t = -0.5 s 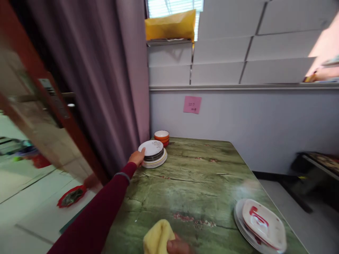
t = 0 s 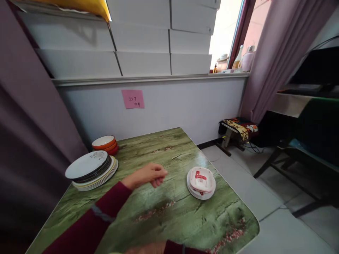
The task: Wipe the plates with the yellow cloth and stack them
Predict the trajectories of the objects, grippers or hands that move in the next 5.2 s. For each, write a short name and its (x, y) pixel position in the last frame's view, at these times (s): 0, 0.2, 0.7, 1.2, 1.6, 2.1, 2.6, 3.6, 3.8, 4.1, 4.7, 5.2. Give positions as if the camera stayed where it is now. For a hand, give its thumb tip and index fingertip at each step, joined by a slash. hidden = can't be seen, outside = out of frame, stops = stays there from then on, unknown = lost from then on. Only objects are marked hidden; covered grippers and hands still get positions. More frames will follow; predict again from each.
yellow cloth: hidden hidden (245, 236) (213, 196) (199, 194) (180, 192) (156, 188) (142, 206) (133, 213) (114, 237) (156, 213) (145, 214)
small square dish with red figure: (201, 179) (201, 179) (202, 178) (187, 161) (183, 156) (182, 154) (146, 188) (122, 203) (125, 205) (130, 209) (139, 217) (132, 203)
stack of white floral plates: (201, 188) (201, 188) (201, 187) (187, 170) (185, 167) stops
left hand: (170, 172)/(164, 178) (192, 171)/(187, 176) (199, 172)/(195, 178) unknown

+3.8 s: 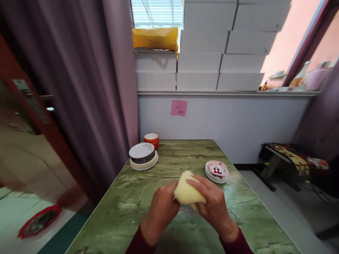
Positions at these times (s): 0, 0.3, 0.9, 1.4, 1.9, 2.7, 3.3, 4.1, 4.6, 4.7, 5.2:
yellow cloth: (188, 189) (188, 193) (206, 196) (196, 194) (216, 199) (189, 195) (181, 198) (195, 190) (192, 192) (194, 188) (188, 185)
small square dish with red figure: (181, 182) (184, 186) (191, 195) (183, 184) (166, 194) (174, 201) (170, 189) (182, 190) (180, 183) (180, 185) (176, 181)
left hand: (180, 195)/(184, 187) (179, 195)/(182, 192) (193, 201)/(194, 196) (178, 184)/(178, 175) (155, 179)/(161, 171) (165, 183)/(177, 182) (164, 179)/(176, 183) (186, 193)/(184, 200) (182, 190)/(182, 189) (183, 192)/(182, 191) (178, 187)/(181, 189)
right hand: (196, 194)/(188, 181) (194, 194)/(193, 178) (197, 194)/(197, 187) (200, 201)/(203, 185) (218, 201)/(223, 183) (187, 184)/(185, 184) (181, 209)/(185, 186) (192, 191)/(195, 179) (188, 184)/(192, 179) (190, 186)/(193, 178) (184, 182)/(189, 175)

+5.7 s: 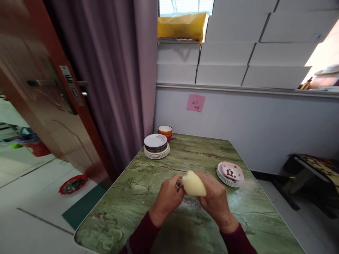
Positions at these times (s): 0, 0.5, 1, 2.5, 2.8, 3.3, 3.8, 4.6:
yellow cloth: (193, 184) (200, 181) (208, 191) (183, 185) (191, 179) (189, 180) (189, 188) (204, 177)
small square dish with red figure: (181, 183) (184, 176) (175, 178) hidden (180, 185) (175, 176) (180, 179) (188, 183)
left hand: (186, 189)/(189, 182) (190, 183)/(193, 180) (175, 180)/(174, 172) (184, 193)/(182, 186) (184, 188)/(185, 187) (169, 174)/(171, 169) (183, 192)/(187, 193) (189, 181)/(193, 196)
right hand: (197, 187)/(195, 175) (196, 178)/(202, 173) (212, 183)/(215, 176) (189, 191)/(181, 179) (189, 194)/(185, 175) (179, 182)/(182, 172) (200, 191)/(190, 178) (194, 180)/(202, 173)

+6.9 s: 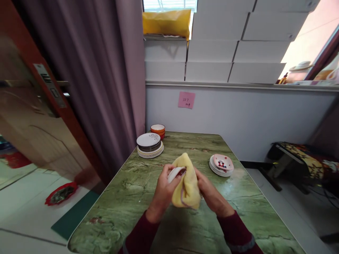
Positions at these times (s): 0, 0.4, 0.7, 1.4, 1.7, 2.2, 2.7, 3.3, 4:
yellow cloth: (186, 183) (190, 182) (200, 169) (179, 175) (182, 170) (188, 161) (191, 142) (187, 147) (189, 143)
small square dish with red figure: (176, 174) (171, 176) (163, 173) (177, 198) (180, 190) (181, 165) (181, 149) (188, 158) (186, 154)
left hand: (184, 176)/(178, 171) (178, 173)/(173, 169) (167, 169)/(160, 165) (180, 181)/(181, 175) (178, 174)/(182, 174) (180, 166)/(183, 165) (186, 144)/(190, 154) (185, 154)/(185, 154) (183, 151)/(182, 152)
right hand: (195, 179)/(183, 170) (196, 176)/(190, 171) (205, 161)/(199, 161) (180, 187)/(180, 163) (181, 177)/(181, 160) (190, 166)/(188, 152) (192, 148)/(191, 137) (192, 151)/(191, 140) (190, 148)/(192, 140)

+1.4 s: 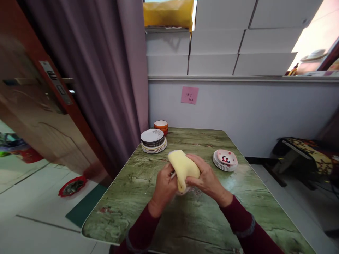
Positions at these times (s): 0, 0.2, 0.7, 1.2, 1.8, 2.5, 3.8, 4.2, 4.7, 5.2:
yellow cloth: (183, 168) (186, 164) (191, 155) (195, 137) (190, 141) (192, 137) (189, 157) (202, 136) (193, 144) (199, 145)
small square dish with red figure: (181, 190) (184, 182) (184, 161) (185, 146) (191, 154) (189, 151) (182, 142) (181, 151) (184, 144) (190, 143)
left hand: (184, 174)/(185, 168) (183, 167)/(186, 167) (184, 159)/(187, 158) (190, 139)/(194, 148) (188, 149)/(189, 149) (187, 145)/(185, 146) (177, 137)/(180, 138) (181, 142)/(179, 143) (188, 136)/(189, 139) (187, 143)/(184, 142)
right hand: (184, 179)/(184, 157) (184, 170)/(185, 154) (194, 160)/(191, 146) (195, 142)/(194, 131) (196, 145)/(194, 135) (193, 142)/(195, 135) (191, 158)/(182, 150) (202, 143)/(203, 131) (187, 144)/(187, 138) (194, 141)/(197, 142)

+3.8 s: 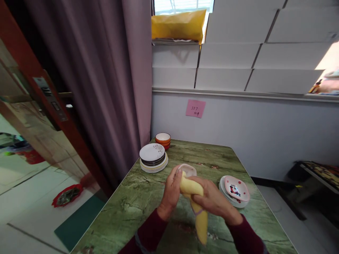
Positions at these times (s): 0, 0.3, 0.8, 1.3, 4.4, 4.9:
yellow cloth: (194, 198) (211, 171) (199, 181) (206, 179) (194, 230) (194, 233)
small square dish with red figure: (186, 172) (184, 182) (189, 180) (195, 173) (153, 149) (153, 149)
left hand: (181, 169)/(185, 167) (184, 174)/(183, 173) (194, 174)/(195, 175) (192, 179)/(189, 176) (222, 179)/(216, 181) (238, 175)/(236, 177)
right hand: (196, 199)/(185, 185) (211, 181)/(213, 163) (192, 181)/(192, 170) (201, 174)/(204, 171) (202, 245)/(185, 228) unknown

